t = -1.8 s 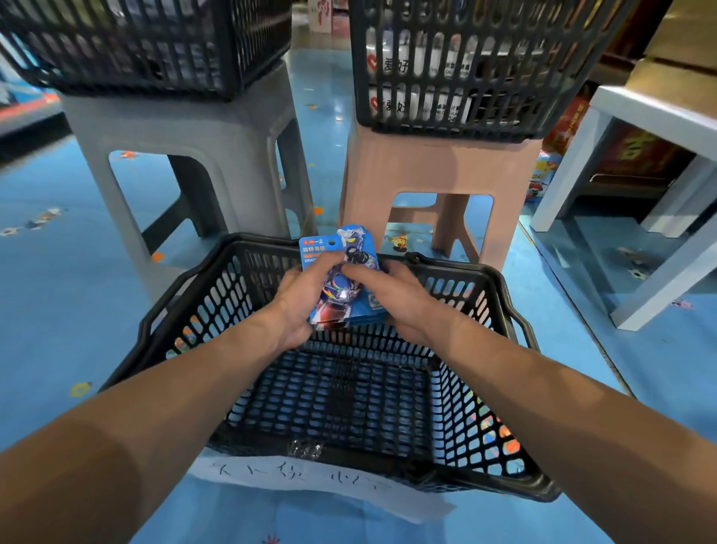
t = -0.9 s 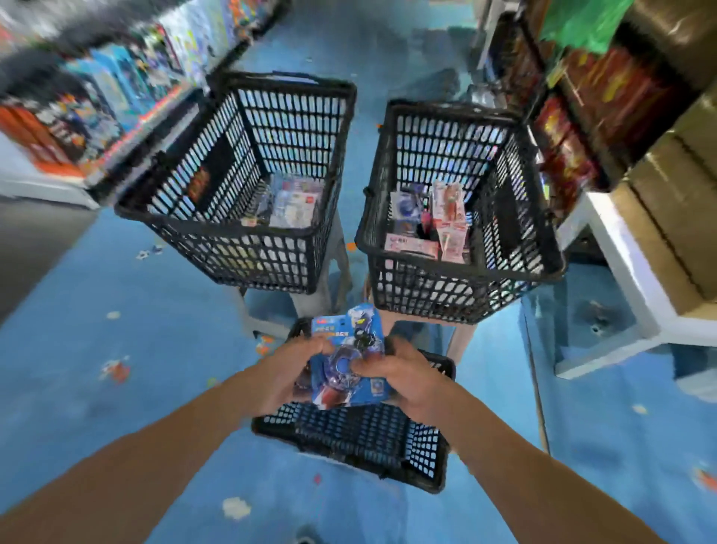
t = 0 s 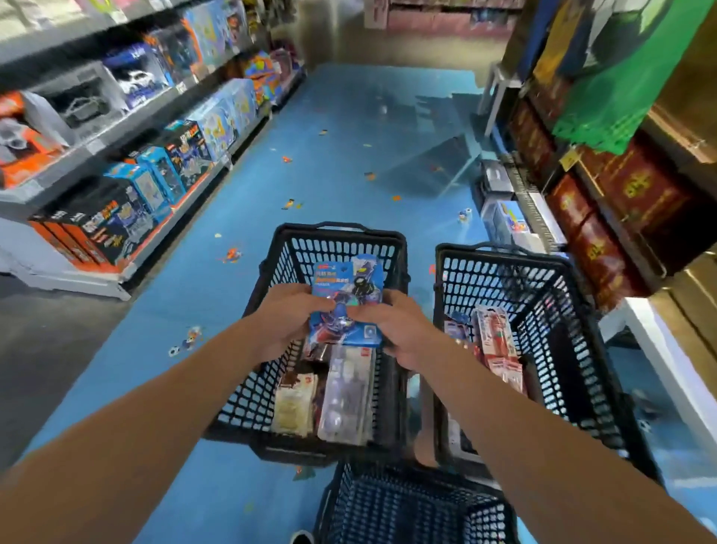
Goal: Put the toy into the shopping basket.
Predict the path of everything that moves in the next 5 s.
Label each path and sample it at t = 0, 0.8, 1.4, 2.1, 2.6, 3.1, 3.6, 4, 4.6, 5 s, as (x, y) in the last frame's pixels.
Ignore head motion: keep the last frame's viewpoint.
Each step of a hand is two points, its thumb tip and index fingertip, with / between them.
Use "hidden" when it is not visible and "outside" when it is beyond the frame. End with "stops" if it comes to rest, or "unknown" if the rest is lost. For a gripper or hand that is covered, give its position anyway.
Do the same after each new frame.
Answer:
blue carded toy pack: (346, 301) (327, 316) stops
packaged straight ruler: hidden hidden hidden hidden hidden hidden hidden hidden (538, 374) (532, 349)
left hand: (332, 311)/(334, 306) (321, 316)/(317, 311) (316, 307)/(313, 305) (490, 295)/(492, 283) (505, 411)/(504, 414) (503, 405)/(502, 400) (497, 410)/(500, 398) (497, 407)/(498, 397) (512, 403)/(504, 389) (532, 379)/(538, 374)
right hand: (343, 317)/(357, 302) (314, 320)/(330, 321) (326, 302)/(342, 302) (520, 315)/(518, 314) (513, 408)/(512, 406) (519, 410)/(534, 397) (531, 412)/(529, 410) (532, 408)/(529, 409) (544, 402)/(544, 400) (541, 361)/(536, 366)

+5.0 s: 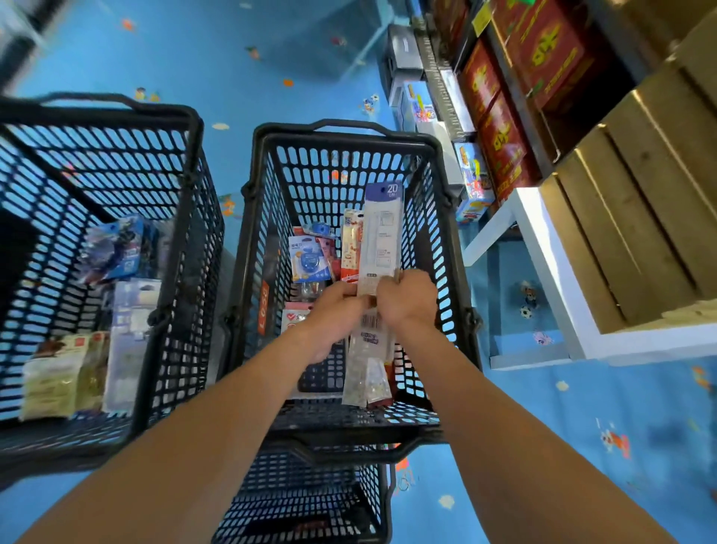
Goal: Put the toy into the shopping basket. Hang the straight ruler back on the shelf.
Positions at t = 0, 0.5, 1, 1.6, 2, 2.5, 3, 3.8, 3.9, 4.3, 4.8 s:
packaged straight ruler: (379, 264) (315, 256) (90, 360) hidden hidden hidden hidden hidden hidden hidden hidden
packaged straight ruler: (379, 264) (313, 255) (97, 353) hidden hidden hidden hidden hidden hidden hidden hidden
packaged straight ruler: (379, 264) (311, 256) (91, 356) hidden hidden hidden hidden hidden hidden hidden hidden
left hand: (374, 303)/(380, 296) (345, 303)/(354, 275) (180, 397)/(172, 373) outside unknown
right hand: (386, 279)/(384, 284) (324, 261)/(325, 282) (31, 382)/(116, 353) unknown

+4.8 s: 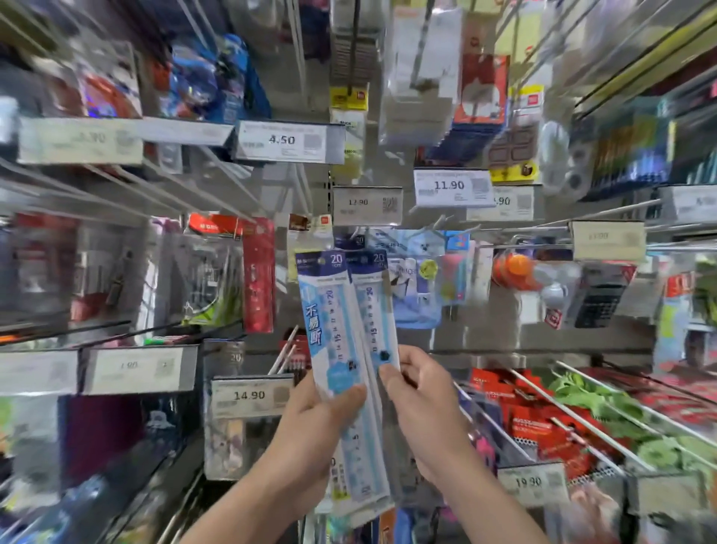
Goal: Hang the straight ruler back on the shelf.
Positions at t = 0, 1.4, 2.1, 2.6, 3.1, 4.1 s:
packaged straight ruler: (378, 348) (356, 275) (356, 275) hidden hidden hidden
packaged straight ruler: (342, 376) (348, 399) (396, 368) (367, 331) (351, 297) (351, 297)
packaged straight ruler: (347, 381) (345, 411) (326, 414) (297, 374) (298, 380) (292, 391)
left hand: (359, 388)/(367, 361) (364, 387)/(367, 369) (333, 359)/(344, 339) (297, 335)/(314, 318) (303, 345)/(318, 326) (301, 346)/(323, 339)
right hand: (385, 363)/(373, 353) (381, 321)/(380, 337) (388, 316)/(401, 335) (358, 287)/(378, 289) (368, 283)/(367, 308) (342, 263)/(342, 297)

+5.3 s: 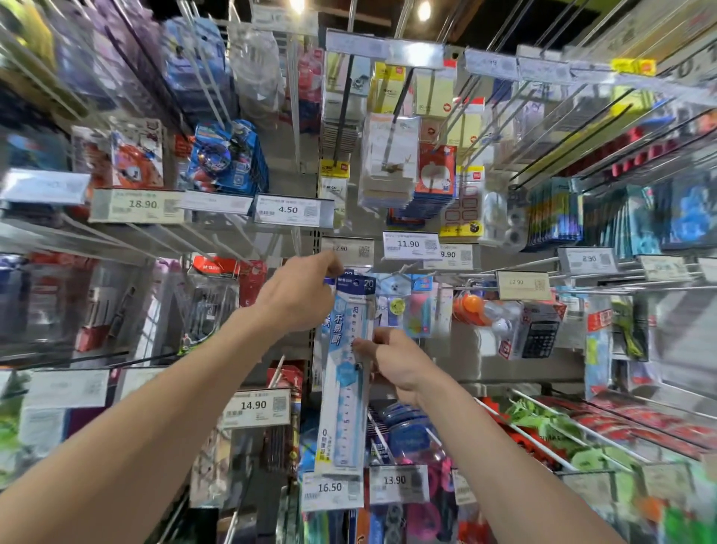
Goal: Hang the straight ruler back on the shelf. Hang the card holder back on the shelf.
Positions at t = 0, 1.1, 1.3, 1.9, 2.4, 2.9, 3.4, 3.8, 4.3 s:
packaged straight ruler: (346, 376) (339, 355) (338, 356) (343, 349) (332, 337) (332, 337) (332, 337) (332, 337) hidden
left hand: (314, 285)/(341, 268) (316, 292)/(335, 240) (316, 290)/(336, 237) (313, 297)/(339, 241) (329, 333)/(332, 318) (324, 363)/(330, 341) (360, 342)/(354, 348) unknown
right hand: (351, 341)/(347, 341) (341, 316)/(341, 318) (342, 319)/(339, 317) (372, 329)/(371, 316) (368, 371)/(371, 352) (357, 367)/(363, 357) (423, 305)/(429, 319) unknown

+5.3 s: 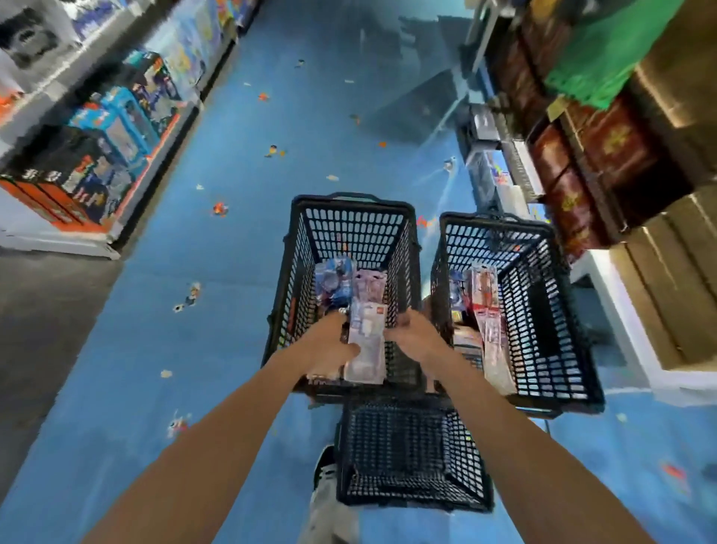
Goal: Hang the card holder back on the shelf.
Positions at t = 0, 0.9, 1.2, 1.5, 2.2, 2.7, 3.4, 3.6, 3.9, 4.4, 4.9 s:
lavender card holder pack: (366, 341) (367, 348) (365, 348) (366, 347) (365, 340) (363, 303) (371, 317) (369, 358) (316, 507) outside hidden
lavender card holder pack: hidden hidden hidden hidden (363, 333) (361, 299) (371, 318) (370, 360) (315, 516) outside hidden
stack of card holder packs: hidden (366, 341) (365, 342) (365, 341) (363, 333) (361, 299) (371, 318) (370, 360) (315, 516) outside hidden
left hand: (352, 346)/(351, 332) (363, 335)/(367, 327) (366, 333)/(349, 317) (363, 335)/(367, 328) (361, 333)/(373, 322) (363, 295)/(366, 288) (371, 304)/(382, 307) (365, 348)/(376, 344) (305, 512)/(311, 477) outside unknown
right hand: (385, 334)/(396, 332) (359, 347)/(376, 344) (358, 348)/(373, 342) (362, 347)/(369, 340) (363, 344)/(361, 328) (359, 304)/(357, 292) (370, 321)/(365, 308) (373, 365)/(363, 347) (318, 535)/(308, 499) outside unknown

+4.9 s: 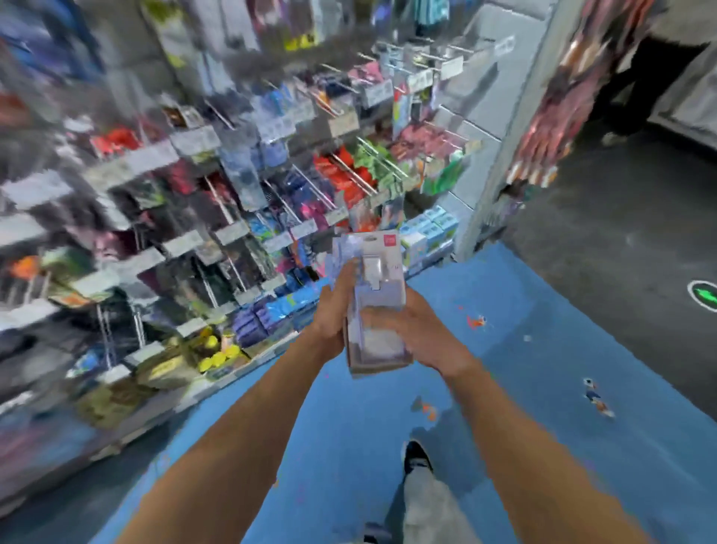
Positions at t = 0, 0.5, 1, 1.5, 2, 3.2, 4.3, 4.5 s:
lavender card holder pack: (375, 301) (274, 172) (184, 73) (181, 85) (162, 67) (139, 40) hidden hidden
lavender card holder pack: (371, 303) (250, 184) (96, 117) outside outside (56, 27) outside (135, 15)
stack of card holder packs: (369, 305) (247, 194) (107, 124) outside outside (106, 25) (44, 26) (55, 48)
left hand: (349, 268)/(352, 278) (244, 163)/(255, 171) (95, 103)/(114, 114) outside outside (44, 25)/outside outside (69, 16)/(66, 29)
right hand: (364, 316)/(363, 289) (270, 190)/(259, 162) (176, 94)/(169, 87) (175, 103)/(179, 92) (157, 83)/(156, 70) (143, 60)/(164, 81) (113, 23)/(116, 17) (138, 33)/(152, 35)

